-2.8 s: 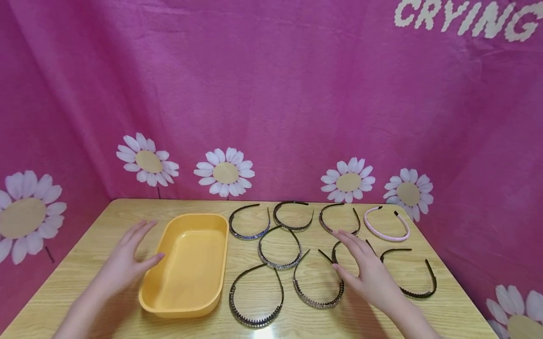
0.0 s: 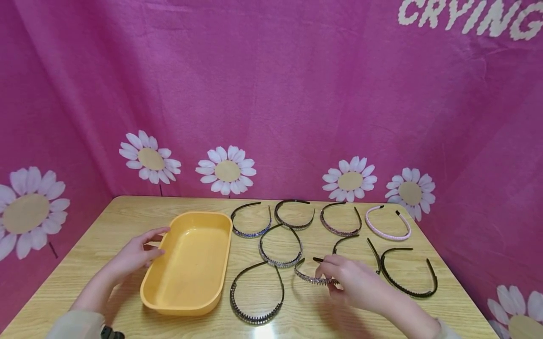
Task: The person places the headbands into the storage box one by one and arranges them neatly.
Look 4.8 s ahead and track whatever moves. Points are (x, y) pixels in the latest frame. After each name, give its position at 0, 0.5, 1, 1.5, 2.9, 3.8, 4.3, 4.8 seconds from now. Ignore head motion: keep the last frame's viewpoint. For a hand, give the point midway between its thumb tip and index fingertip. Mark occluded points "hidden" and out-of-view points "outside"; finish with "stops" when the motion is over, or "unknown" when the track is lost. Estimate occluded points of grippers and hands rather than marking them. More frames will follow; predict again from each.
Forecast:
pink rhinestone headband: (317, 272) (310, 256) (287, 235) (255, 226) (202, 236) (196, 256) stops
right hand: (327, 277) (322, 261) (298, 244) (268, 235) (210, 249) (200, 268) (195, 270) (193, 272)

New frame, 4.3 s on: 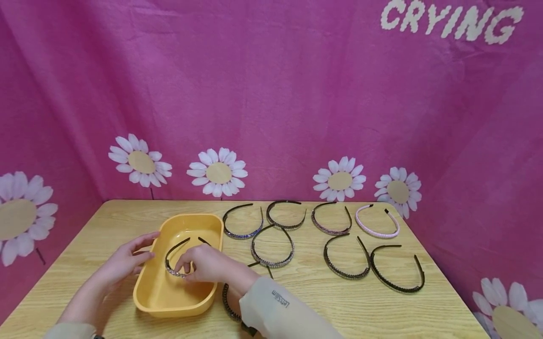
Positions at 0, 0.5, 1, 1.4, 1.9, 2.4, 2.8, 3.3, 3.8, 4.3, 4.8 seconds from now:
right hand: (187, 272) (185, 274) (183, 272) (187, 266) (199, 254) (221, 251) (243, 258) (255, 275) (258, 303) (264, 312) (265, 311)

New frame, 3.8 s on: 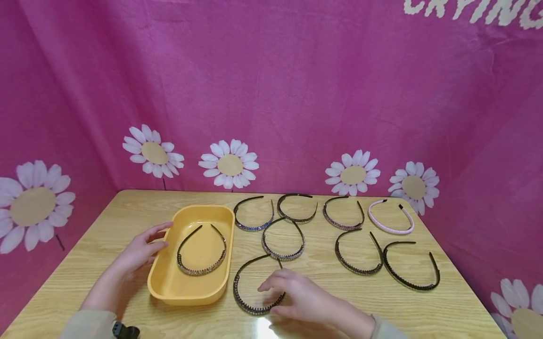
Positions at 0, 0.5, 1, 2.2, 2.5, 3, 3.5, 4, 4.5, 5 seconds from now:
black toothed beaded headband: (259, 287) (259, 287) (261, 288) (264, 279) (261, 274) (253, 259) (241, 244) (223, 237) (206, 242) (204, 243)
right hand: (269, 296) (274, 305) (275, 304) (275, 280) (274, 275) (270, 261) (261, 248) (243, 242) (227, 246) (225, 247)

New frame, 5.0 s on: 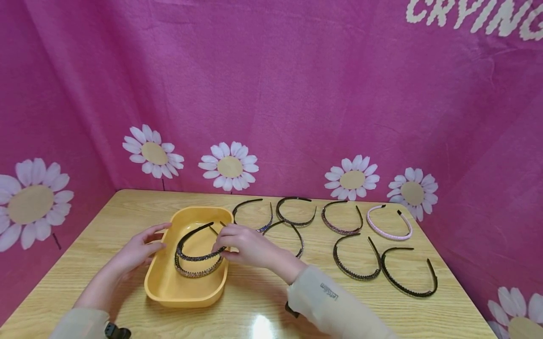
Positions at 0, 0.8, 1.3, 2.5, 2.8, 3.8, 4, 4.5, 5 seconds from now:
black toothed beaded headband: (203, 245) (199, 249) (197, 249) stops
right hand: (223, 249) (218, 251) (216, 252) (218, 259) (215, 257) (233, 242) (244, 241) (263, 240) (280, 244)

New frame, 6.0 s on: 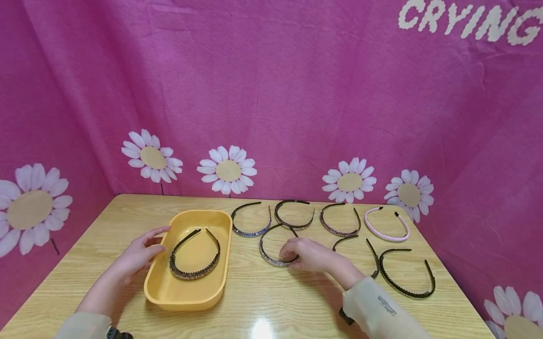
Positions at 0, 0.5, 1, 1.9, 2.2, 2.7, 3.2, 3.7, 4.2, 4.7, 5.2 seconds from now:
silver rhinestone headband: (280, 247) (280, 247) (281, 248) (281, 247) (281, 246) (278, 236) (266, 225) (249, 218) (232, 216) (212, 220) (199, 234)
right hand: (288, 259) (287, 261) (288, 261) (289, 257) (290, 253) (289, 246) (279, 238) (264, 232) (248, 230) (230, 235) (215, 248)

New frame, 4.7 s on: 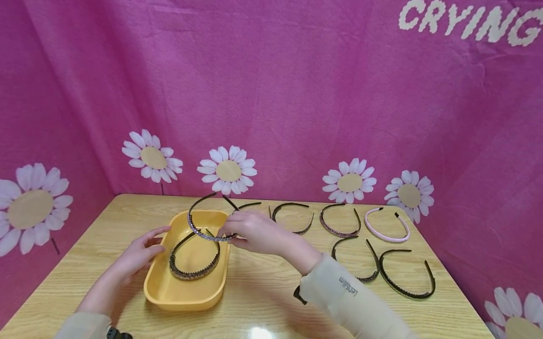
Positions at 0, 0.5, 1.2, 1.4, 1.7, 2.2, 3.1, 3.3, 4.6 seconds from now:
silver rhinestone headband: (212, 220) (198, 234) (194, 249) (194, 252) stops
right hand: (229, 236) (215, 249) (207, 261) (208, 263) (206, 263) (205, 264) (208, 258) (213, 253) (256, 228)

